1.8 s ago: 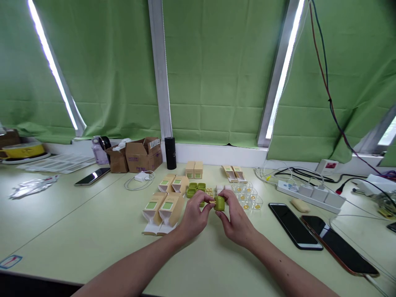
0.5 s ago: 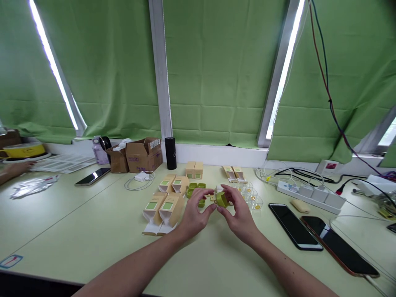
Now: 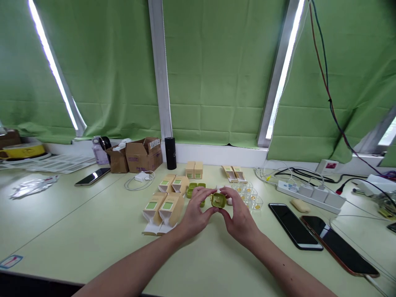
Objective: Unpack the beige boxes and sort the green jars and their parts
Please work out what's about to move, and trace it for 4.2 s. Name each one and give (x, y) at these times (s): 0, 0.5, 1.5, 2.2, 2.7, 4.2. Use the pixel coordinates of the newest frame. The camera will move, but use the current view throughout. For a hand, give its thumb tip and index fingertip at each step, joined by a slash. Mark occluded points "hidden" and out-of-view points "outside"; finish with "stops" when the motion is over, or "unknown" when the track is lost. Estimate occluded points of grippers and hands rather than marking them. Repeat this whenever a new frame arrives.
green square jar lid: (218, 200) (217, 201) (218, 205) (218, 202) (218, 201) (197, 184)
left hand: (217, 207)/(218, 192) (216, 206)/(215, 195) (218, 210)/(220, 199) (217, 208)/(219, 196) (215, 207)/(217, 195) (199, 188)/(194, 178)
right hand: (224, 207)/(221, 193) (225, 204)/(217, 194) (226, 203)/(221, 208) (225, 203)/(223, 208) (225, 203)/(222, 209) (211, 199)/(210, 201)

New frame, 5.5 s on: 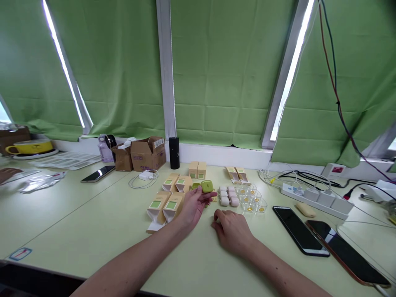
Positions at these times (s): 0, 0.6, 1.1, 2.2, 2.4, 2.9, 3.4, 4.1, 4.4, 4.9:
green square jar lid: (207, 186) (204, 182) (195, 194) (195, 201) stops
left hand: (204, 185)/(206, 190) (202, 181)/(200, 187) (189, 192)/(192, 199) (184, 203)/(187, 210) (185, 203)/(188, 210) (192, 202)/(192, 206) (192, 199)/(192, 207) (192, 181)/(193, 182) (196, 173)/(198, 165) (204, 177)/(204, 171)
right hand: (218, 223)/(218, 223) (217, 224)/(217, 223) (217, 224)/(215, 219) (216, 226)/(212, 218) (216, 226)/(213, 219) (216, 226)/(211, 217) (213, 221)/(209, 212) (216, 225)/(214, 222) (217, 226)/(216, 222) (218, 225)/(217, 222)

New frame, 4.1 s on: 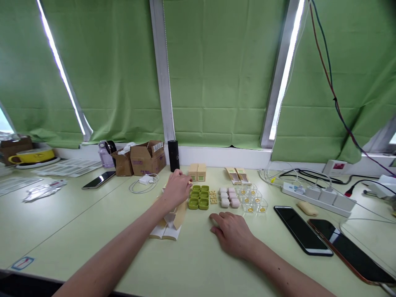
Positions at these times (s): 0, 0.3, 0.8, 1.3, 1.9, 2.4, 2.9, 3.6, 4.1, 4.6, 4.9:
beige box with green label: (201, 174) (201, 174) (204, 174) (205, 176) (219, 179) (224, 216) (222, 216) (222, 216) (221, 207) stops
left hand: (191, 183)/(192, 185) (195, 175)/(198, 167) (203, 179)/(203, 173) (201, 178)/(204, 172) (215, 179)/(213, 171) (216, 220)/(219, 209) (212, 218)/(217, 201) (220, 225)/(220, 202) (221, 219)/(217, 201) (216, 213)/(219, 211) (217, 214)/(220, 214)
right hand: (216, 227)/(214, 224) (217, 228)/(216, 225) (218, 227)/(217, 225) (218, 225)/(217, 220) (236, 199)/(235, 191) (237, 219)/(234, 209) (235, 220)/(231, 209) (237, 208)/(235, 202) (234, 208)/(236, 200) (231, 221)/(233, 203) (231, 221)/(231, 205)

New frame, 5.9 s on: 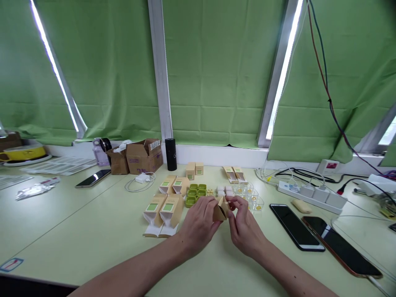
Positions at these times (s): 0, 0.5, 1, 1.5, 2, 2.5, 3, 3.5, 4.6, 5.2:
beige box with green label: (220, 209) (217, 208) (219, 209) (219, 208) (218, 209) (217, 210) (217, 210) (220, 214) (208, 191) (208, 191)
clear jar with green lid: hidden hidden hidden hidden hidden (219, 207) (219, 208) hidden (232, 203) (227, 218)
left hand: (217, 219)/(220, 205) (216, 218)/(216, 202) (218, 221)/(216, 204) (216, 219)/(218, 204) (216, 218)/(217, 195) (216, 219)/(215, 194) (215, 220)/(216, 196) (215, 224)/(225, 203) (205, 200)/(202, 180) (205, 193)/(204, 186)
right hand: (230, 212)/(229, 201) (235, 211)/(231, 203) (235, 208)/(226, 205) (236, 202)/(230, 197) (232, 207)/(226, 201) (231, 212)/(224, 209) (230, 215)/(223, 206) (228, 211)/(227, 215) (236, 194)/(237, 199) (227, 210)/(228, 213)

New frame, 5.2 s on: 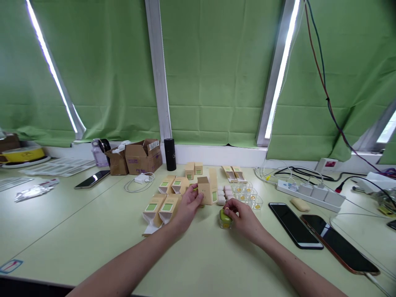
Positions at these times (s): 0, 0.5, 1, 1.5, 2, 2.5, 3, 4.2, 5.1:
beige box with green label: (206, 191) (210, 192) (219, 198) (222, 193) (221, 194) (220, 196) (220, 187) (219, 191) (217, 192)
left hand: (204, 192)/(202, 186) (203, 192)/(208, 189) (210, 197)/(214, 191) (217, 208)/(216, 190) (219, 206)/(218, 190) (218, 209)/(218, 191) (217, 206)/(214, 185) (212, 193)/(210, 186) (213, 191)/(210, 196)
right hand: (226, 209)/(226, 213) (226, 206)/(223, 200) (225, 202)/(221, 201) (228, 198)/(224, 197) (222, 203)/(221, 198) (221, 203)/(221, 200) (223, 192)/(219, 193) (223, 188)/(218, 194) (221, 189)/(216, 193)

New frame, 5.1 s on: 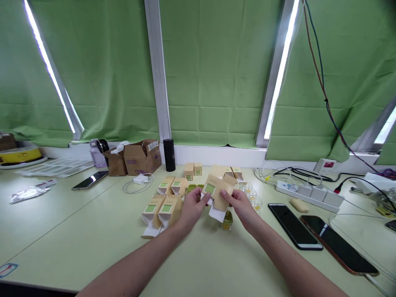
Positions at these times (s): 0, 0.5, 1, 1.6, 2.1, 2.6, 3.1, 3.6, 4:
beige box with green label: (217, 193) (209, 188) (212, 187) (209, 170) (217, 173) (218, 174) (219, 173) stops
left hand: (212, 193)/(209, 197) (198, 191)/(205, 194) (200, 190)/(206, 191) (207, 165)/(206, 169) (217, 171)/(214, 172) (220, 174)/(216, 175) (221, 173)/(217, 173) (221, 174)/(217, 172) (224, 174)/(220, 171)
right hand: (221, 191)/(216, 194) (227, 200)/(227, 190) (228, 204)/(227, 200) (229, 203)/(226, 197) stops

